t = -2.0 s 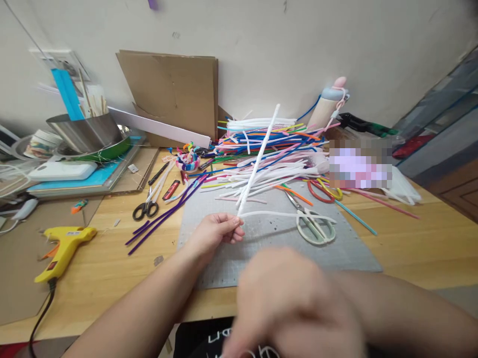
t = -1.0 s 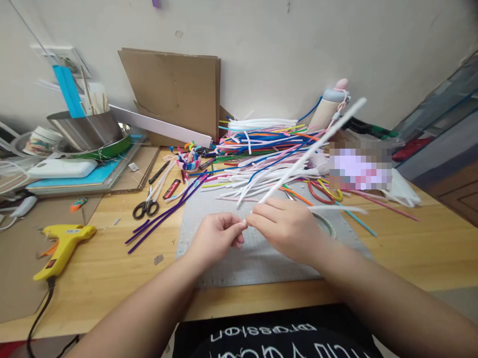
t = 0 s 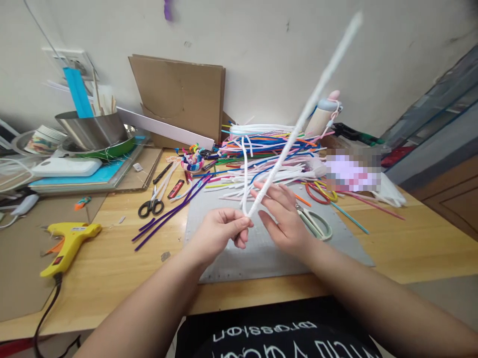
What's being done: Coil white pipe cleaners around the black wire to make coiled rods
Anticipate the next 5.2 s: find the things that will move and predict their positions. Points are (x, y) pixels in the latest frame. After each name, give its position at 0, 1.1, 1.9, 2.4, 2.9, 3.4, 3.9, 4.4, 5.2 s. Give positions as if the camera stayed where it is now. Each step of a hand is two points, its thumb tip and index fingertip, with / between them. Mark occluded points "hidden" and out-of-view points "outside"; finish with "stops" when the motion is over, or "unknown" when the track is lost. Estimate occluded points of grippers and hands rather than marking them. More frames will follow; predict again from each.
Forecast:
black wire wrapped in white pipe cleaner: (295, 134) (286, 134) (333, 140) (305, 119) (349, 152) (334, 187) (326, 222) (343, 230) (338, 217)
left hand: (254, 220)/(252, 228) (249, 215)/(247, 219) (250, 220)/(250, 226) (255, 219)/(251, 224) (242, 221)/(248, 219) (243, 219)/(247, 219) (248, 213)/(248, 213) (259, 220)/(271, 216) (269, 207)/(267, 208)
right hand: (264, 213)/(250, 203) (260, 221)/(256, 226) (279, 221)/(270, 234) (257, 214)/(247, 217) (252, 233)/(253, 241) (266, 219)/(258, 217) (261, 215)/(253, 218) (270, 214)/(263, 217) (283, 219)/(275, 222)

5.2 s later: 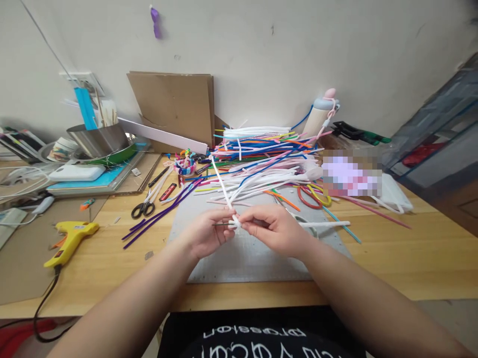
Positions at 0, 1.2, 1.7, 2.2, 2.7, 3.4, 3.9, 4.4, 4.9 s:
black wire wrapped in white pipe cleaner: (300, 226) (341, 240) (313, 247) (350, 250) (350, 256) (316, 258) (325, 256) (357, 259) (310, 256)
left hand: (237, 213)/(235, 213) (244, 223)/(246, 225) (246, 227)/(245, 234) (235, 228)/(243, 236) (244, 239)/(251, 242) (255, 245)/(253, 256) (241, 241)/(239, 246) (246, 245)/(241, 253) (243, 232)/(244, 244)
right hand: (245, 225)/(237, 228) (259, 212)/(250, 212) (258, 233)/(248, 239) (260, 241)/(248, 247) (263, 227)/(252, 221) (260, 236)/(249, 227) (254, 256)/(240, 257) (259, 236)/(244, 233) (253, 238)/(244, 234)

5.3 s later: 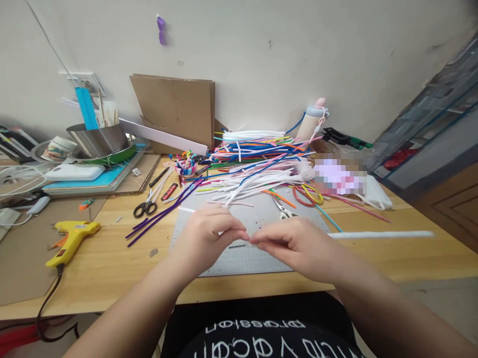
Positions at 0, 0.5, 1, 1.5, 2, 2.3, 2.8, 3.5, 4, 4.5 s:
black wire wrapped in white pipe cleaner: (335, 236) (351, 243) (354, 243) (358, 241) (360, 243) (321, 249) (328, 247) (334, 241) (317, 248) (320, 244)
left hand: (249, 231)/(245, 235) (247, 230)/(247, 235) (247, 231)/(249, 233) (245, 238)/(254, 239) (245, 247)/(254, 243) (251, 247)/(257, 246) (250, 246)/(256, 245) (245, 239)/(248, 240) (250, 240)/(250, 241) (253, 238)/(255, 238)
right hand: (262, 241)/(249, 242) (263, 227)/(252, 226) (269, 230)/(254, 228) (270, 237)/(255, 237) (272, 246)/(257, 248) (273, 236)/(261, 234) (276, 233)/(263, 231) (270, 249)/(259, 251) (272, 244)/(262, 245) (277, 234)/(267, 233)

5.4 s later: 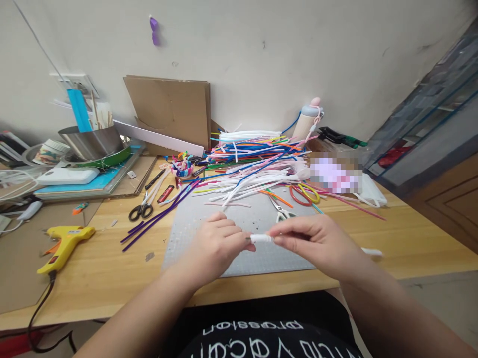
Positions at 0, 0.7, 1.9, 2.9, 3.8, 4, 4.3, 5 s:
black wire wrapped in white pipe cleaner: (314, 245) (336, 212) (346, 218) (268, 171) (270, 163) (270, 162) (279, 162) (267, 174)
left hand: (250, 239)/(250, 244) (251, 228)/(244, 244) (249, 239)/(248, 253) (231, 217)/(233, 222) (236, 217)/(241, 226) (239, 220)/(241, 229) (239, 218)/(242, 227) (233, 216)/(236, 223)
right hand: (273, 238)/(263, 239) (270, 237)/(258, 244) (265, 239)/(260, 242) (242, 192)/(241, 200) (241, 202)/(237, 199) (244, 201)/(240, 199) (243, 201)/(241, 201) (247, 204)/(243, 197)

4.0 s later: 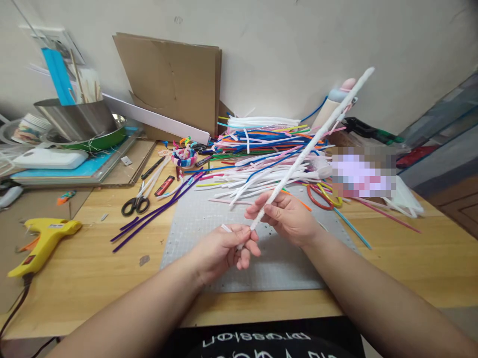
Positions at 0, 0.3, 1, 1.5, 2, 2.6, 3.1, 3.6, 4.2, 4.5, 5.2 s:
black wire wrapped in white pipe cleaner: (304, 156) (317, 158) (296, 173) (312, 206) (313, 209) (317, 206) (320, 204) (310, 204) (342, 191) (294, 102) (297, 148)
left hand: (255, 229)/(257, 241) (254, 227)/(257, 236) (246, 222)/(249, 231) (243, 226)/(244, 225) (245, 229)/(242, 237) (246, 218)/(246, 222) (239, 219)/(237, 225) (238, 216)/(237, 214) (247, 226)/(246, 230) (253, 226)/(251, 233) (257, 227)/(252, 237)
right hand: (265, 207)/(258, 203) (262, 206)/(259, 205) (267, 210)/(261, 199) (260, 221)/(259, 225) (264, 226)/(262, 231) (267, 218)/(265, 222) (271, 217)/(268, 222) (274, 214)/(269, 218) (277, 211)/(272, 211) (283, 204)/(280, 198) (255, 208)/(257, 212)

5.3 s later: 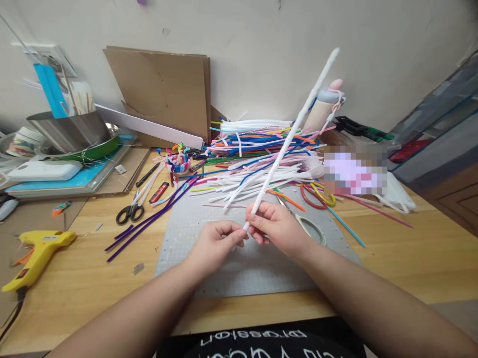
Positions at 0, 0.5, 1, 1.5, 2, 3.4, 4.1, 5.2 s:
black wire wrapped in white pipe cleaner: (285, 146) (274, 165) (330, 145) (282, 171) (320, 194) (311, 196) (294, 207) (319, 199)
left hand: (248, 231)/(247, 242) (250, 239)/(252, 248) (249, 231)/(246, 237) (237, 223)/(238, 231) (241, 228)/(243, 235) (232, 221)/(228, 237) (235, 226)/(235, 225) (232, 227)/(233, 228)

